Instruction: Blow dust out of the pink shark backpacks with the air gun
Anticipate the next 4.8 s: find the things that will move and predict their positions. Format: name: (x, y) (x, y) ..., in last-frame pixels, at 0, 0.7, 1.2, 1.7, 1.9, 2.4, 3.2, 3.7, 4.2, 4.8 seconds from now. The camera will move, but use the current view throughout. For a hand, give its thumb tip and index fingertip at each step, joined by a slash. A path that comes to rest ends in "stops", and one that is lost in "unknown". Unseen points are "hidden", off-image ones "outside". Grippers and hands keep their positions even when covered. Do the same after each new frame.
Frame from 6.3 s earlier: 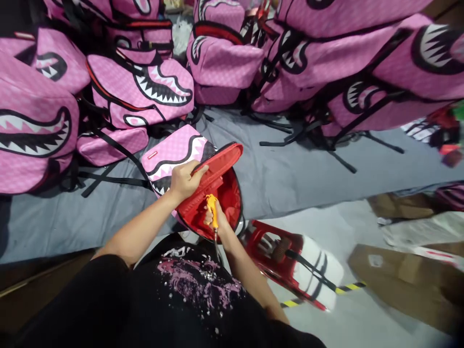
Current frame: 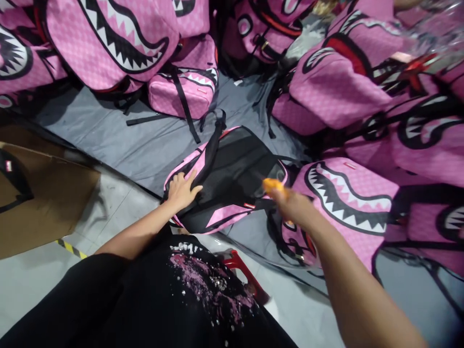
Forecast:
orange air gun: (273, 188) (309, 239) (257, 201) (260, 200) (258, 200) (251, 199) (255, 202) (242, 203) (240, 197) (219, 189)
pink shark backpack: (225, 180) (231, 180) (236, 182) (234, 178) (235, 178) (235, 176) (238, 175) (241, 172) (235, 168) (226, 182)
left hand: (200, 186)/(195, 169) (210, 194)/(214, 199) (238, 231)/(237, 213) (226, 176)/(229, 171) (230, 172)/(230, 170) (226, 169)/(226, 170) (227, 167)/(227, 170) (220, 179)/(223, 178) (207, 178)/(210, 174) (189, 167)/(187, 171)
right hand: (261, 190)/(261, 201) (300, 243)/(298, 261) (259, 203)/(260, 206) (258, 202)/(257, 208) (257, 203)/(256, 208) (254, 200)/(254, 205) (255, 203)/(253, 209) (239, 208)/(245, 203) (229, 202)/(235, 203) (215, 193)/(222, 196)

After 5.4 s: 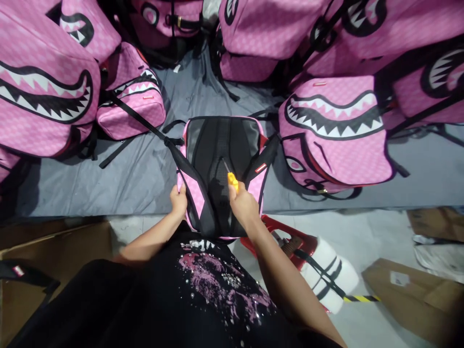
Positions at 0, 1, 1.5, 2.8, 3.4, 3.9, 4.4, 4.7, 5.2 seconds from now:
orange air gun: (233, 182) (329, 202) hidden (261, 228) (282, 245) (253, 194) (260, 250) (244, 242) (263, 251)
pink shark backpack: (221, 174) (224, 174) (227, 173) (225, 171) (224, 172) (225, 175) (225, 159) (227, 163) (243, 150)
left hand: (183, 184)/(184, 189) (239, 192)/(241, 192) (261, 205)/(255, 188) (181, 194)/(203, 195) (187, 194)/(205, 195) (187, 196)/(204, 196) (195, 176)/(215, 178) (228, 221)/(230, 199) (240, 192)/(241, 179)
right hand: (229, 187)/(233, 187) (329, 201)/(316, 214) unknown

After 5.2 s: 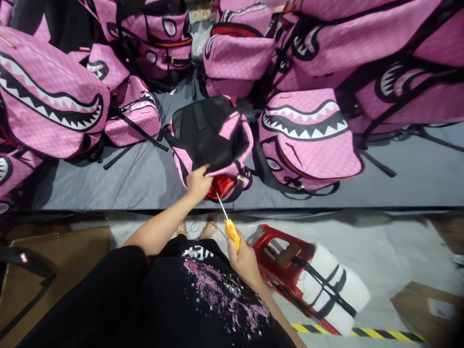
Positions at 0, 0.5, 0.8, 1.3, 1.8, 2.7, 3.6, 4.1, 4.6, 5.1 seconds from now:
orange air gun: (232, 233) (228, 232) (233, 238) (224, 229) (216, 221) (227, 210) (215, 202) (254, 186) (207, 192) (209, 196)
pink shark backpack: (210, 145) (163, 165) (155, 171) (218, 179) (204, 172) (201, 174) (210, 167) (201, 166) (204, 160) (202, 166)
left hand: (210, 179)/(212, 170) (213, 228)/(215, 218) (181, 190)/(181, 181) (217, 194)/(227, 194) (201, 159)/(209, 157) (209, 155)/(207, 161) (218, 158)/(224, 157) (210, 159)/(219, 157) (214, 150)/(214, 148) (194, 137)/(195, 137)
right hand: (229, 240)/(229, 228) (228, 238)/(227, 235) (234, 245)/(231, 245) (213, 188)/(214, 190) (215, 217)/(222, 215) (231, 202)/(223, 214) (219, 194)/(209, 204) (243, 179)/(248, 188) (205, 186)/(205, 196) (207, 192)/(208, 201)

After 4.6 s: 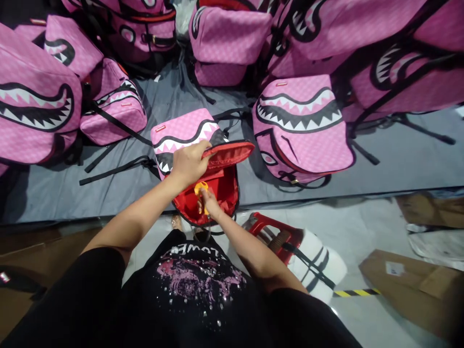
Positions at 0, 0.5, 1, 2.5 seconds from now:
orange air gun: (201, 193) (203, 197) (204, 198) (207, 201)
pink shark backpack: (196, 162) (193, 165) (196, 162) (206, 156)
left hand: (207, 151)/(207, 148) (183, 133)/(184, 133) (230, 165)/(230, 165) (238, 184)/(233, 188)
right hand: (199, 187)/(198, 197) (201, 194)/(202, 201) (203, 194)/(202, 201) (205, 196)/(206, 206)

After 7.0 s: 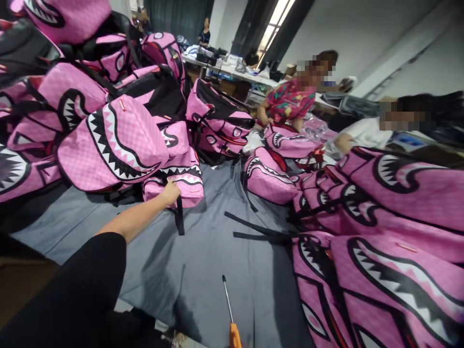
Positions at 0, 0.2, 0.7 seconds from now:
pink shark backpack: (175, 184) (183, 210) (215, 298)
left hand: (178, 198)/(181, 199) (180, 217)/(183, 217) (207, 198)/(207, 188)

